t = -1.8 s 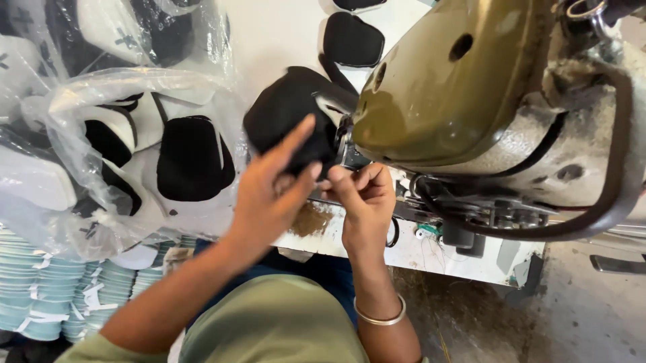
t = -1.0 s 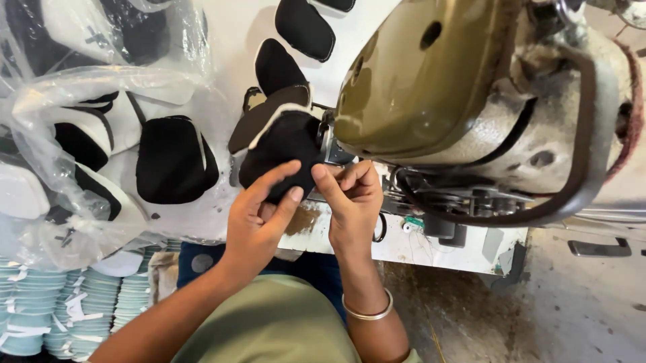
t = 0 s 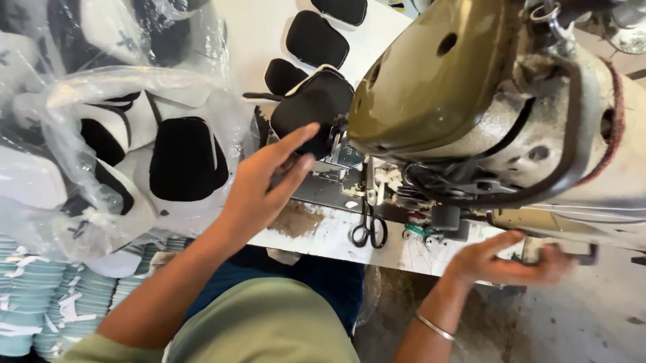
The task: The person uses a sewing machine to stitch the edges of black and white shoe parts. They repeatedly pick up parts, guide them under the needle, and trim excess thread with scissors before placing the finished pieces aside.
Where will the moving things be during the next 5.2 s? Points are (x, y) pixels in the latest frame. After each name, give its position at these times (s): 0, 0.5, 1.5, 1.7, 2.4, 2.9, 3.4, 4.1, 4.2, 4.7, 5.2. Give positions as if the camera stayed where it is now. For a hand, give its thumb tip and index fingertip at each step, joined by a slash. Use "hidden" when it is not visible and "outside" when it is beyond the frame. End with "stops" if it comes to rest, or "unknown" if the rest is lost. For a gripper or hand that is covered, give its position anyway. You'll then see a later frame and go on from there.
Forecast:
black and white shoe tongue piece: (311, 111) (317, 91) stops
black and white shoe tongue piece: (187, 158) (181, 164) (259, 215) (250, 214) (245, 223) (285, 220) (301, 165) (305, 130) (307, 123) (289, 114) (289, 136)
left hand: (305, 163)/(308, 131) (189, 191)/(135, 156) (256, 243)/(260, 213) (250, 245)/(262, 212) (268, 258)/(274, 226) (301, 257)/(309, 217) (319, 207)/(316, 155) (305, 177)/(321, 127) (307, 167)/(323, 119) (312, 159)/(303, 114) (283, 163)/(275, 140)
right hand: (530, 235)/(551, 246) (318, 228)/(334, 215) (304, 229)/(313, 221) (298, 237)/(303, 230) (291, 258)/(295, 235) (325, 215)/(337, 213) (337, 166)/(350, 174) (327, 174)/(346, 181) (327, 170)/(347, 180) (338, 162)/(354, 179) (338, 158)/(357, 180)

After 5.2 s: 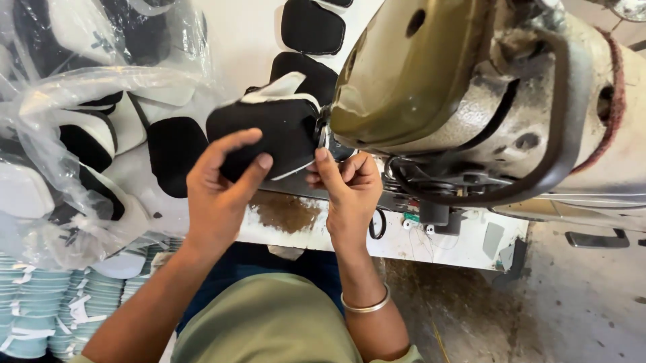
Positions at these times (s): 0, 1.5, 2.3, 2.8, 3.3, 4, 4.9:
black and white shoe tongue piece: (264, 138) (258, 121) stops
black and white shoe tongue piece: (177, 154) (177, 154) (175, 207) (214, 252) (238, 224) (268, 224) (282, 144)
left hand: (266, 162)/(257, 138) (211, 161)/(193, 130) (162, 216)/(111, 184) (176, 236)/(165, 216) (238, 250)/(244, 228) (283, 266)/(290, 233) (293, 188)/(300, 129)
right hand: (325, 154)/(346, 176) (542, 245)/(558, 252) unknown

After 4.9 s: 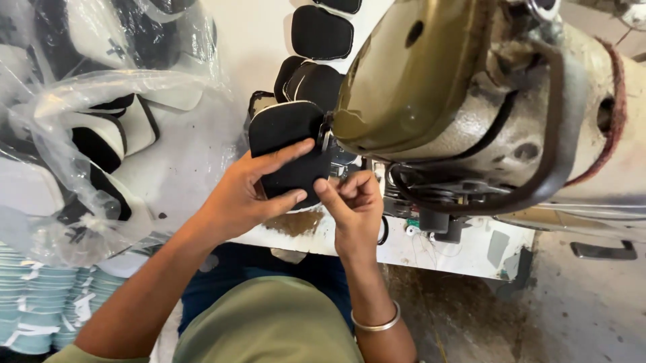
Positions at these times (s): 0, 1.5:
black and white shoe tongue piece: (290, 154) (274, 163)
left hand: (300, 197)/(308, 141) (289, 203)/(284, 185)
right hand: (321, 186)/(346, 191) (324, 170)/(345, 183)

